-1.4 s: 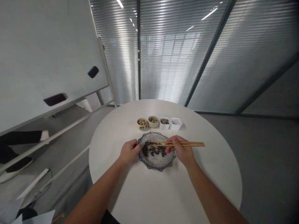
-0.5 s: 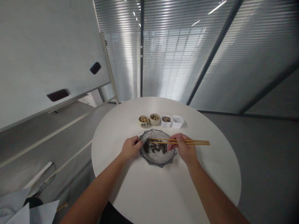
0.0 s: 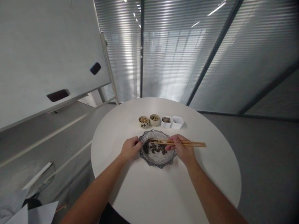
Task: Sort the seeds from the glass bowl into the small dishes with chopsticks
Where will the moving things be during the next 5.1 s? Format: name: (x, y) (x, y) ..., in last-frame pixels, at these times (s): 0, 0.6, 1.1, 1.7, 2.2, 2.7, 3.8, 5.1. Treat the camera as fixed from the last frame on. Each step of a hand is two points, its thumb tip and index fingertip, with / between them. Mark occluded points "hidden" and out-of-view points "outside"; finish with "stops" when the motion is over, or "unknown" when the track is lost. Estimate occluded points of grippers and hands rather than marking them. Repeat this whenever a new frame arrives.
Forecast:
pair of wooden chopsticks: (178, 143) (180, 143) (182, 143) (180, 142) (195, 139) (206, 127) (180, 142) (212, 129)
right hand: (173, 135)/(169, 140) (176, 135)/(172, 140) (176, 134)/(172, 139) (174, 134)/(171, 140) (192, 130)/(186, 135) (205, 119)/(200, 124) (174, 134)/(170, 140) (212, 120)/(205, 126)

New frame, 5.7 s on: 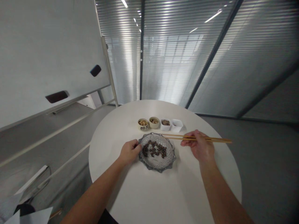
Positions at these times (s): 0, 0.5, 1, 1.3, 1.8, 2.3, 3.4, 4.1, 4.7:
pair of wooden chopsticks: (195, 138) (197, 144) (192, 144) (186, 143) (182, 143) (179, 145) (183, 143) (207, 131) (181, 141)
right hand: (196, 131)/(189, 135) (190, 135)/(184, 142) (184, 135)/(181, 143) (181, 134)/(177, 141) (178, 134)/(173, 141) (173, 137)/(170, 143) (178, 134)/(174, 140) (208, 123)/(201, 128) (179, 133)/(174, 139)

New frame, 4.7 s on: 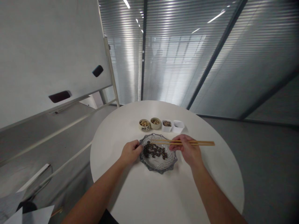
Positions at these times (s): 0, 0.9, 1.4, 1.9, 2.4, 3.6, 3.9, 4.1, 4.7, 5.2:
pair of wooden chopsticks: (183, 142) (177, 145) (176, 146) (176, 146) (176, 147) (210, 134) (189, 140) (176, 145) (177, 144) (191, 140)
right hand: (181, 135)/(176, 140) (171, 138)/(168, 144) (170, 138)/(167, 144) (168, 139)/(165, 145) (168, 138)/(166, 145) (213, 126)/(204, 130) (189, 132)/(181, 138) (173, 137)/(167, 143) (171, 136)/(167, 142) (190, 132)/(184, 137)

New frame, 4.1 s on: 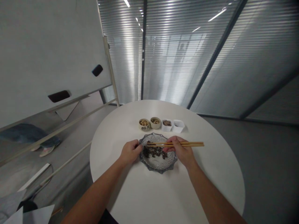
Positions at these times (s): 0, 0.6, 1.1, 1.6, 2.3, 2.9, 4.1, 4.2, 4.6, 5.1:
pair of wooden chopsticks: (176, 144) (177, 144) (191, 139) (210, 134) (179, 144) (176, 144) (212, 134) (212, 134) (183, 143) (179, 143)
right hand: (173, 136)/(167, 142) (171, 136)/(167, 142) (191, 131)/(185, 136) (215, 127)/(205, 130) (175, 135)/(170, 141) (171, 135)/(168, 141) (214, 125)/(205, 130) (215, 126)/(204, 131) (179, 135)/(174, 141) (174, 134)/(171, 141)

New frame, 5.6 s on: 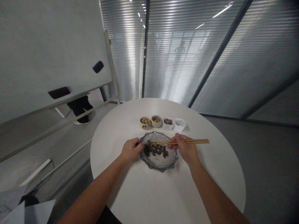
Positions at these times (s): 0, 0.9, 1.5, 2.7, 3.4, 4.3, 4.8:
pair of wooden chopsticks: (180, 142) (211, 134) (186, 141) (182, 141) (181, 143) stops
right hand: (175, 133)/(171, 140) (215, 126)/(206, 130) (184, 132)/(178, 139) (179, 132)/(174, 139) (178, 134)/(174, 140) (170, 138)/(169, 142) (171, 136)/(169, 141)

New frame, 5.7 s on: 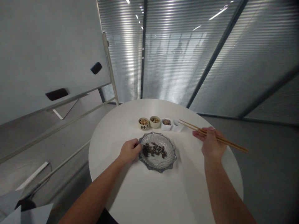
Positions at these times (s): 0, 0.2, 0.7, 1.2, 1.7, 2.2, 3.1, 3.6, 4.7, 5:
pair of wooden chopsticks: (213, 135) (209, 138) (177, 145) (175, 146) (175, 147) (179, 144) (214, 133) (203, 136) (179, 145) (178, 145)
right hand: (210, 126)/(204, 130) (205, 129)/(198, 134) (173, 137)/(169, 144) (169, 139)/(165, 145) (168, 139)/(165, 145) (174, 135)/(170, 142) (210, 123)/(204, 129) (204, 127)/(194, 132) (173, 137)/(170, 142) (172, 137)/(169, 143)

